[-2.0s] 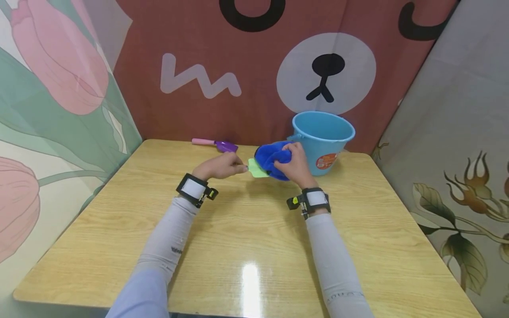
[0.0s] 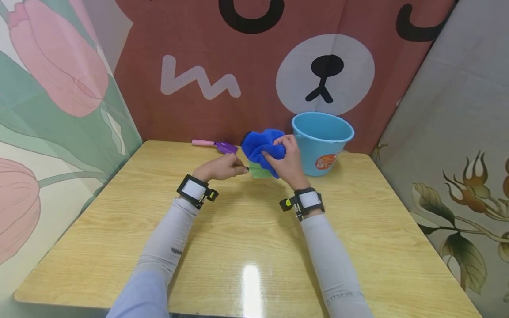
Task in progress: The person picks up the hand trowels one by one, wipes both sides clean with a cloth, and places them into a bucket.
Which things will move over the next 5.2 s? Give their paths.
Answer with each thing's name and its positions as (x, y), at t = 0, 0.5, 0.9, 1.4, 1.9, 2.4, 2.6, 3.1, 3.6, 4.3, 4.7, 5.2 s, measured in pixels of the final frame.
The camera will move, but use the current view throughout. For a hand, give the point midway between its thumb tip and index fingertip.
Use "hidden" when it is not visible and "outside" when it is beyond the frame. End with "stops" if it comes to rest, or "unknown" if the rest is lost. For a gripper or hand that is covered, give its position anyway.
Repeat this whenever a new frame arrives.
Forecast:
light green hand trowel: (253, 169) (254, 171) (254, 174) (255, 176) (250, 171) (242, 165) (237, 161) (224, 150) (229, 152) (241, 160) (246, 160) (251, 156)
blue cloth: (263, 149) (254, 156) (257, 159) (259, 160) (263, 160) (265, 162) (267, 162) (265, 176) (268, 182) (263, 182) (261, 177) (259, 168)
left hand: (246, 175) (249, 171) (246, 174) (245, 174) (242, 173) (233, 170) (228, 167) (218, 159) (222, 161) (231, 166) (238, 167) (242, 165)
right hand: (271, 150) (260, 158) (263, 161) (266, 162) (269, 163) (272, 163) (274, 164) (272, 175) (285, 174) (279, 182) (276, 174) (270, 164)

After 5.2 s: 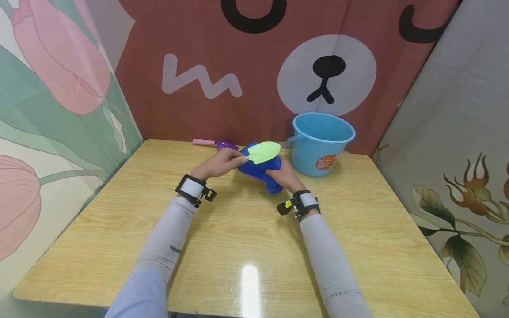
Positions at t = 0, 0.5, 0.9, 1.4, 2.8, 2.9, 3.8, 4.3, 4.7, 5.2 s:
light green hand trowel: (252, 155) (252, 157) (251, 158) (248, 159) (247, 157) (248, 157) (249, 163) (244, 162) (241, 161) (240, 155)

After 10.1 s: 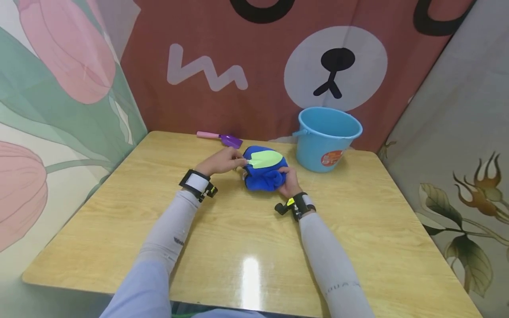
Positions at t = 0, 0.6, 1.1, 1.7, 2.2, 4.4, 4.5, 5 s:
light green hand trowel: (254, 161) (246, 161) (241, 161) (245, 155) (257, 157) (233, 150) (232, 147) (243, 143)
blue cloth: (265, 172) (265, 172) (264, 172) (264, 172) (262, 173) (271, 164) (273, 163) (263, 175)
left hand: (245, 165) (240, 164) (235, 163) (236, 160) (247, 163) (228, 156) (227, 155) (235, 151)

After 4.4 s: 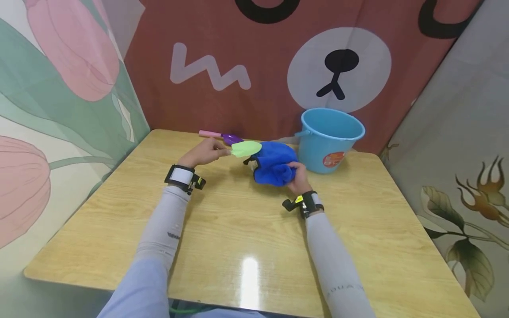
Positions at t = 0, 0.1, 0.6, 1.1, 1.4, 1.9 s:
light green hand trowel: (235, 150) (235, 147) (246, 143) (271, 132) (287, 122) hidden
blue cloth: (274, 164) (276, 163) (265, 175) (264, 178) (266, 178) hidden
left hand: (231, 156) (230, 155) (237, 151) (268, 135) (284, 126) unknown
right hand: (285, 162) (285, 159) (274, 172) (271, 177) (271, 177) unknown

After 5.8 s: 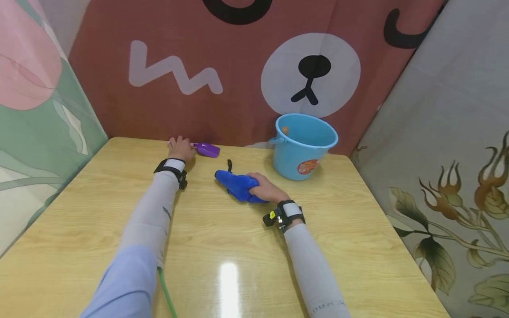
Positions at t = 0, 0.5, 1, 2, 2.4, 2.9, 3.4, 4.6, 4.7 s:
blue cloth: (240, 186) (239, 186) (236, 186) (234, 188) (248, 171) (257, 158) (253, 163) (243, 168) (243, 169)
purple trowel with pink handle: (196, 147) (197, 155) (193, 155) (217, 147) (218, 151) (230, 156) (234, 163) (230, 165) (230, 166)
left hand: (192, 148) (190, 158) (190, 159) (215, 153) (216, 158) (227, 164) (230, 171) stops
right hand: (247, 187) (248, 186) (243, 188) (243, 189) (258, 169) (265, 150) (257, 156) (243, 166) (242, 167)

